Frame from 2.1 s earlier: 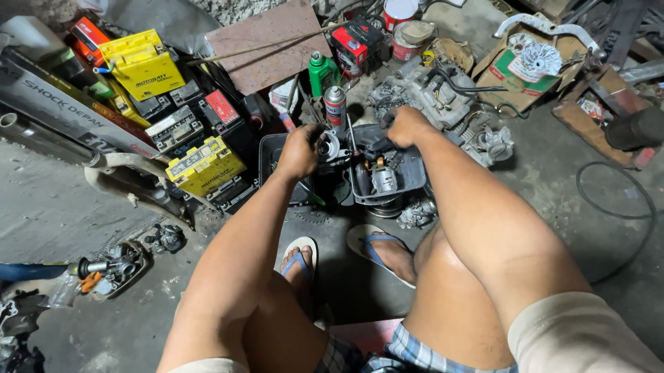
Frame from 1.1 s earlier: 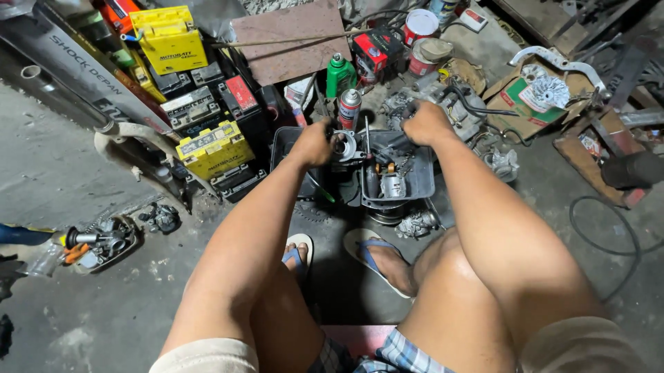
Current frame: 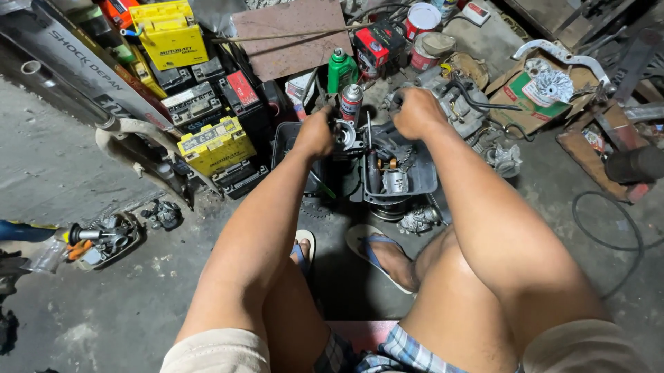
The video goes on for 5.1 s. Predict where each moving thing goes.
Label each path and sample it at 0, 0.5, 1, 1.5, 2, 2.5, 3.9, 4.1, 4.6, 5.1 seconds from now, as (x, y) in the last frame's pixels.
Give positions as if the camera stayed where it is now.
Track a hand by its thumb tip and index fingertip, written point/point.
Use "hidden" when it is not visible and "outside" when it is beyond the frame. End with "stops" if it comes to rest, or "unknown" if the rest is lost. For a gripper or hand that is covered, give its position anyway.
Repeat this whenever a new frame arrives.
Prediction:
black carburetor slide with rubber diaphragm: (396, 100) (398, 76) (371, 57) (312, 84) (289, 94) (282, 90) (263, 87) (264, 87) (264, 89) (271, 81)
silver carburetor body: (344, 136) (345, 138) (334, 144) stops
green-handled toothbrush: (323, 185) (323, 185) (323, 185) (323, 185) (323, 185) (323, 185) hidden hidden hidden (310, 86)
left hand: (337, 127)/(336, 116) (334, 133)/(323, 106) (350, 123)/(320, 95) (321, 95)/(305, 85) (302, 103)/(289, 89) (291, 106)/(269, 89) (280, 93)/(268, 89) (282, 95)/(268, 90) (271, 96)/(261, 90) (264, 88)/(262, 88)
right hand: (404, 111)/(401, 103) (400, 91)/(401, 76) (383, 70)/(373, 50) (334, 81)/(314, 57) (307, 96)/(291, 75) (301, 93)/(300, 68) (315, 187)/(319, 183) (316, 190)/(323, 188) (318, 165)/(319, 147) (336, 105)/(337, 100)

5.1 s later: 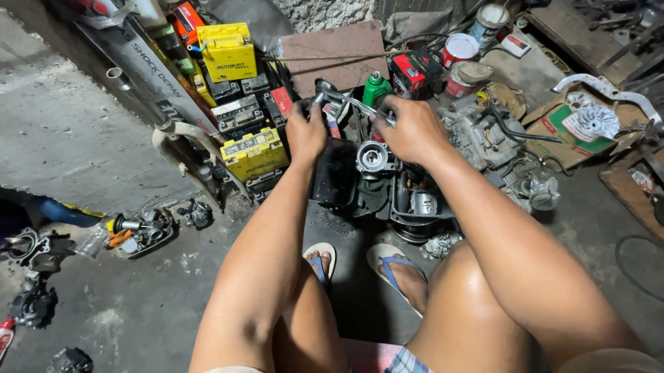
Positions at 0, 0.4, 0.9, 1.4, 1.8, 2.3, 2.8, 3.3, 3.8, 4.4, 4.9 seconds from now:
right hand: (382, 122)/(383, 118) (373, 122)/(367, 107) (376, 126)/(367, 112) (374, 125)/(368, 113) stops

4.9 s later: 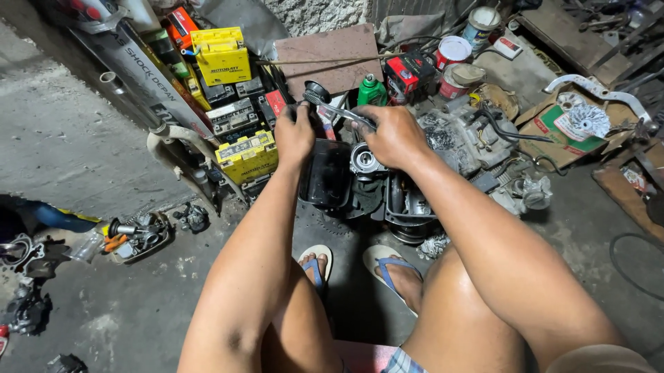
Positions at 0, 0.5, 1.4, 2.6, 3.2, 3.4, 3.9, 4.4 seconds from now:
left hand: (302, 104)/(306, 112) (313, 110)/(302, 107) (308, 105)/(312, 111) (307, 109)/(310, 116) (310, 110)/(311, 116) (313, 113)/(304, 114) (298, 105)/(301, 111) (284, 96)/(307, 116)

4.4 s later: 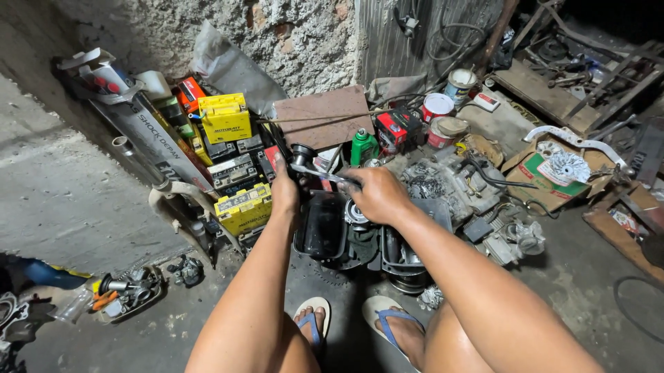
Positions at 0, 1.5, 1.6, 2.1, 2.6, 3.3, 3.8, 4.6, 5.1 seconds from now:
black carburetor slide with rubber diaphragm: (300, 161) (296, 162) (296, 162) (297, 163) (304, 159) (306, 158) (306, 150) (305, 153) (318, 151)
green-handled toothbrush: (328, 176) (331, 172) (328, 178) (331, 176) (335, 176) (337, 177) (339, 165) (346, 157) (350, 155)
left hand: (279, 154)/(301, 171) (281, 163)/(291, 168) (283, 166)/(291, 172) (282, 165)/(293, 170) (289, 162)/(299, 167) (295, 165)/(302, 166) (287, 159)/(296, 159) (298, 160)/(297, 159) (307, 155)/(312, 160)
right hand: (348, 188)/(344, 180) (351, 185)/(346, 176) (352, 188)/(348, 181) (353, 189)/(350, 182) (357, 186)/(353, 179) (359, 191)/(354, 179) (358, 183)/(354, 173) (363, 170)/(361, 162) (369, 169)/(366, 162)

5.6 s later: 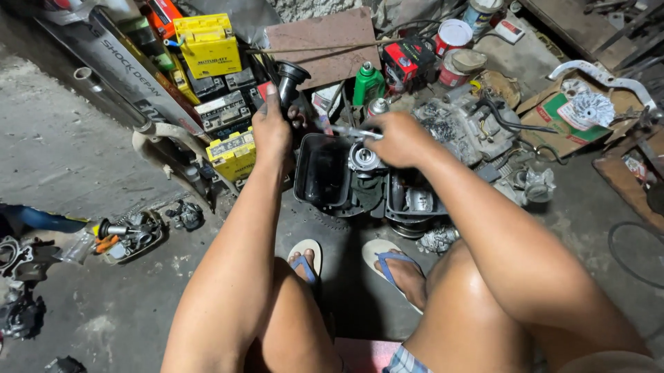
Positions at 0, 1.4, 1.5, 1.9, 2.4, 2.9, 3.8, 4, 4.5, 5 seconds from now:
black carburetor slide with rubber diaphragm: (288, 84) (310, 92) (310, 90) (316, 90) (323, 88) (379, 108) (379, 105) (379, 104) (374, 103) (364, 97)
silver carburetor body: (365, 157) (365, 157) (365, 157) (360, 159) (387, 123) (432, 141) (436, 157) (441, 163) stops
green-handled toothbrush: (351, 132) (345, 199) stops
left hand: (267, 87)/(289, 102) (311, 97)/(308, 100) (312, 96)/(309, 99) (316, 96)/(313, 101) (324, 95)/(319, 99) (385, 118)/(375, 116) (384, 116)/(376, 114) (383, 116)/(375, 115) (379, 113)/(371, 113) (366, 106)/(362, 105)
right hand: (370, 143)/(368, 130) (358, 133)/(364, 125) (359, 146)/(366, 115) (366, 177)/(356, 134) (380, 146)/(393, 95) (424, 154)/(443, 120) (427, 163)/(450, 143) (433, 168)/(452, 146) (436, 178)/(452, 146) (390, 141)/(395, 126)

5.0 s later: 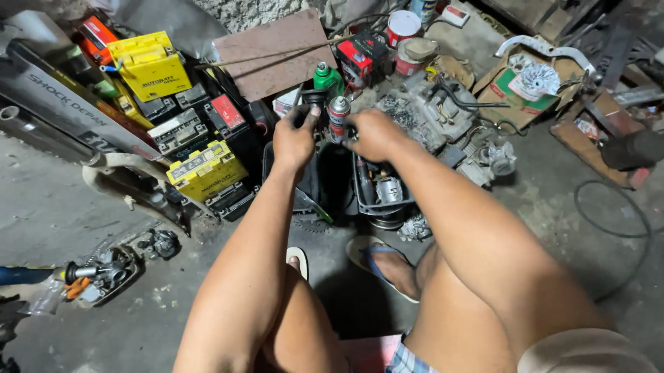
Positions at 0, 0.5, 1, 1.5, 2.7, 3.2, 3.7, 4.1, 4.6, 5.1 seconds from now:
black carburetor slide with rubber diaphragm: (313, 103) (289, 103) (278, 107) (281, 103) (305, 98) (306, 96) (310, 88) stops
dark green rag: (340, 186) (342, 197) (339, 196) (328, 169) (329, 134) stops
left hand: (317, 112)/(313, 111) (291, 114)/(284, 114) (286, 119)/(275, 117) (286, 118)/(277, 114) (314, 115)/(302, 109) (319, 112)/(305, 105) (310, 107)/(303, 102) (304, 104)/(296, 93) (310, 111)/(306, 98) (308, 105)/(300, 91)
right hand: (347, 142)/(349, 126) (337, 180)/(338, 171) (333, 176)/(334, 165) (327, 144)/(332, 139) (320, 108)/(325, 95) (321, 101)/(325, 89) (322, 96)/(328, 92) (322, 98)/(327, 94) (324, 92)/(334, 89) (317, 98)/(329, 95)

